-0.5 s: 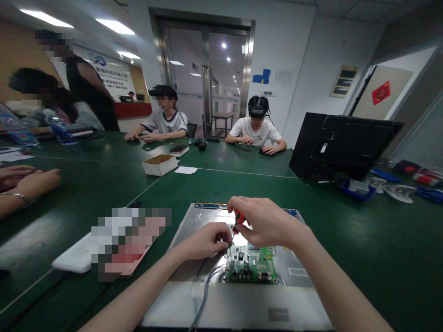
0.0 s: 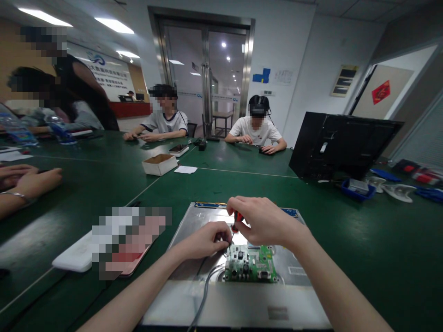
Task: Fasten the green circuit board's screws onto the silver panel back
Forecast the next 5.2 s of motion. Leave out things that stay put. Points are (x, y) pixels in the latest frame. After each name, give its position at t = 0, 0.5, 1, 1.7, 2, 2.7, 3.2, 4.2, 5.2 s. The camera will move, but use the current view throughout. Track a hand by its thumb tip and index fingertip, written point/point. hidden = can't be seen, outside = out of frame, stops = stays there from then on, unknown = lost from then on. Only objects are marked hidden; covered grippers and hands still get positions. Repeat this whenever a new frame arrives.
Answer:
right hand: (239, 225)/(231, 218) (237, 224)/(230, 215) (233, 227)/(227, 216) (228, 212)/(235, 216) (231, 219)/(229, 212) (231, 218)/(235, 220) (236, 226)/(232, 217) (230, 222)/(237, 214) (235, 222)/(232, 213)

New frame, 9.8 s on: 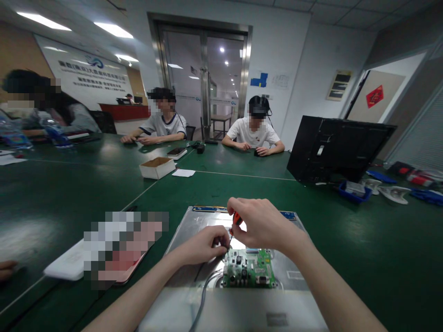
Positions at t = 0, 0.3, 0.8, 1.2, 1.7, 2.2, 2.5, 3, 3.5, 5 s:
right hand: (236, 226)/(231, 218) (227, 221)/(236, 219) (229, 222)/(234, 220) (228, 222)/(235, 221) (229, 218)/(234, 218) (229, 219)/(235, 217) (227, 226)/(232, 217) (230, 223)/(233, 216) stops

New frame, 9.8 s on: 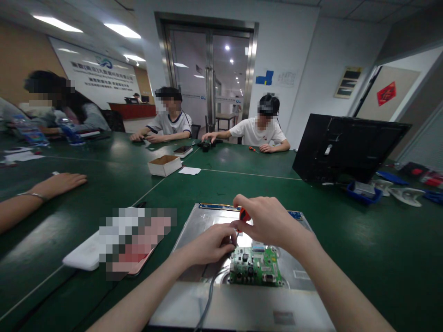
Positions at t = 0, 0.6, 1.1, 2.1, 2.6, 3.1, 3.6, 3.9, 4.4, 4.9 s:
red and black screwdriver: (244, 217) (243, 217) (244, 218) (243, 217) (243, 217) (243, 217) (249, 211) (253, 206) stops
left hand: (232, 248)/(234, 249) (233, 247)/(234, 249) (233, 248)/(234, 248) (232, 247)/(234, 247) (231, 248)/(234, 247) (230, 248)/(234, 249) (229, 248)/(234, 248) (227, 236)/(234, 234) (229, 234)/(235, 235) (225, 231)/(228, 235)
right hand: (236, 222)/(237, 210) (239, 219)/(237, 211) (241, 221)/(237, 213) (240, 221)/(236, 211) (238, 220)/(237, 211) (236, 221)/(239, 210) (241, 212)/(244, 204) (245, 207)/(249, 198) stops

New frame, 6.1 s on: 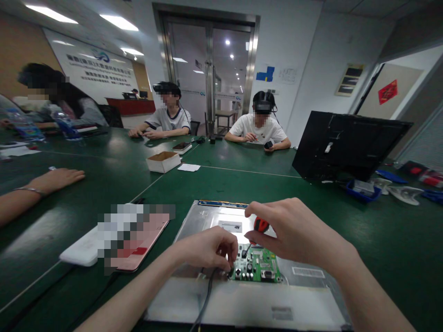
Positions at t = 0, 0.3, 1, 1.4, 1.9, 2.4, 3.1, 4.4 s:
red and black screwdriver: (259, 228) (258, 229) (255, 231) (253, 234) (250, 237) (251, 237) (248, 241) (240, 249)
left hand: (229, 273)/(233, 268) (229, 281)/(234, 275) (229, 283)/(233, 283) (229, 280)/(234, 282) (228, 279)/(232, 281) (228, 281)/(232, 282) (228, 281)/(229, 280) (226, 281)/(230, 277)
right hand: (251, 235)/(249, 223) (250, 236)/(248, 224) (245, 239)/(249, 232) (243, 242)/(248, 234) (241, 245)/(243, 235) (242, 246)/(243, 236) (241, 250)/(236, 237) (242, 260)/(233, 250)

